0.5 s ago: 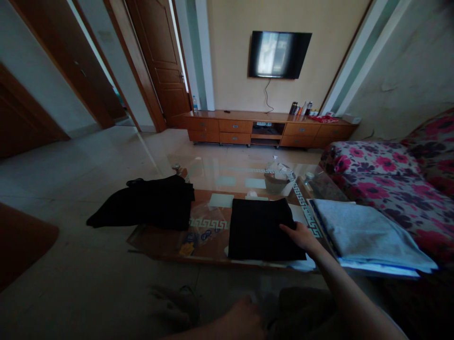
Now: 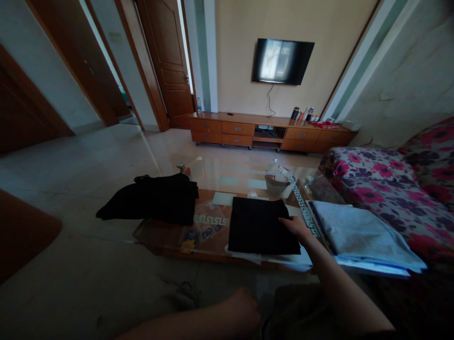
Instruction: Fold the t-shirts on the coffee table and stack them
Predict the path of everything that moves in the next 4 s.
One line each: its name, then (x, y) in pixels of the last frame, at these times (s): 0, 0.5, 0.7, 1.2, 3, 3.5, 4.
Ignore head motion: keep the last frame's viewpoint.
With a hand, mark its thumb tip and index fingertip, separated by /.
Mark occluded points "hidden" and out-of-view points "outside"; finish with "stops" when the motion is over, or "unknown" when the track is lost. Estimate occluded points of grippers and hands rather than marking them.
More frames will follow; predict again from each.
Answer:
folded plain black t-shirt: (284, 213) (296, 203) (327, 192) (359, 205) hidden (368, 233) (368, 233)
left hand: (254, 337)/(248, 326) (249, 333)/(243, 321) (249, 335)/(243, 322) (250, 335)/(243, 322) (264, 283)/(264, 280) (177, 199)/(166, 191) (177, 184)/(175, 181)

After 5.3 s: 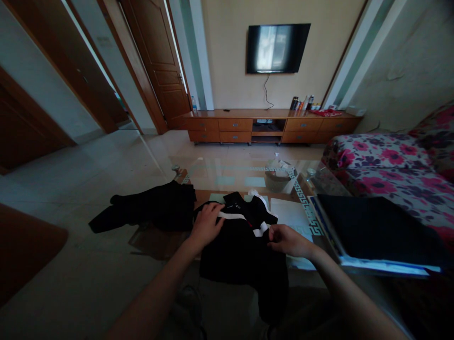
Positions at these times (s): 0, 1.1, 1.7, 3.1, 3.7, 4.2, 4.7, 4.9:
black t-shirt with red logo: (240, 250) (237, 274) hidden hidden hidden hidden (249, 224) (247, 215)
left hand: (223, 219)/(225, 209) (225, 208)/(227, 207) (189, 248)/(199, 240) (143, 248)/(159, 241) (104, 210)/(122, 203) outside/(31, 167) (177, 162)/(177, 162) (194, 165)/(192, 166)
right hand: (268, 247)/(272, 242) (267, 321)/(264, 303) (267, 311)/(257, 232) (415, 335)/(382, 296) outside outside (321, 157)/(321, 161) (303, 163)/(304, 167)

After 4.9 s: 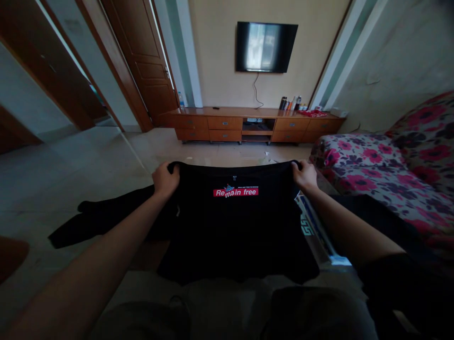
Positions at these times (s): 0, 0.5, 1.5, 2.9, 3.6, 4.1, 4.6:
black t-shirt with red logo: (237, 220) (236, 229) (236, 228) (238, 229) (246, 231) stops
left hand: (178, 166)/(176, 166) (195, 178)/(191, 173) (209, 192)/(211, 188) (186, 211)/(183, 211) unknown
right hand: (294, 163)/(295, 167) (273, 178)/(278, 175) (269, 183)/(270, 178) (294, 203)/(298, 200) (308, 207)/(308, 197) (269, 215)/(268, 204) unknown

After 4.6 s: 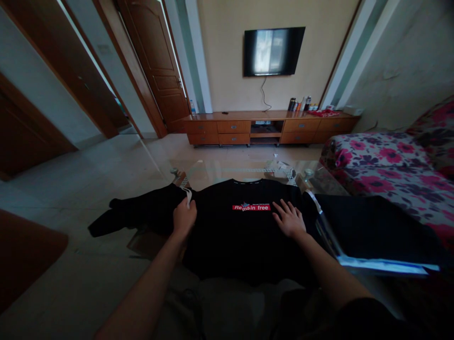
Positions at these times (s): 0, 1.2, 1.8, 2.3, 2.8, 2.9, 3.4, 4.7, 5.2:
left hand: (197, 203)/(197, 203) (214, 213)/(211, 203) (220, 215)/(216, 205) (228, 205)/(222, 195) (223, 205)/(218, 195) stops

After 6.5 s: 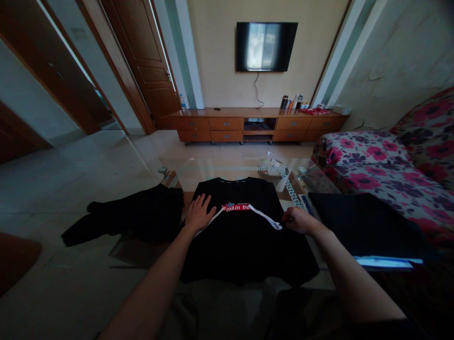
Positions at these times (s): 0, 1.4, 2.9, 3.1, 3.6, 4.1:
black t-shirt with red logo: (240, 231) (241, 233) (239, 230) (240, 232) (241, 223) (240, 218)
left hand: (215, 208)/(210, 197) (216, 208)/(211, 198) (211, 203)/(210, 195) (209, 217)/(207, 205) (214, 205)/(211, 193) (213, 193)/(211, 185)
right hand: (290, 225)/(283, 225) (267, 207)/(269, 199) (262, 200)/(261, 193) (265, 213)/(263, 201) (262, 202)/(262, 192) (266, 188)/(267, 183)

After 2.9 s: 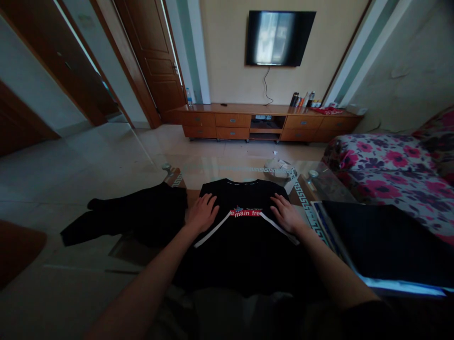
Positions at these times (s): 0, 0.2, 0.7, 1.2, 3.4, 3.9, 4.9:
black t-shirt with red logo: (247, 239) (247, 241) (248, 231) (248, 225) (248, 256) (250, 235) (252, 234)
left hand: (217, 208)/(217, 198) (215, 224)/(213, 209) (220, 210)/(217, 196) (219, 196)/(218, 187) (159, 322)/(152, 311) (180, 226)/(193, 225) (176, 242)/(176, 238)
right hand: (273, 207)/(272, 199) (276, 222)/(273, 208) (272, 209)/(272, 197) (277, 194)/(278, 187) (348, 321)/(349, 322) (327, 237)/(315, 224) (342, 252)/(334, 243)

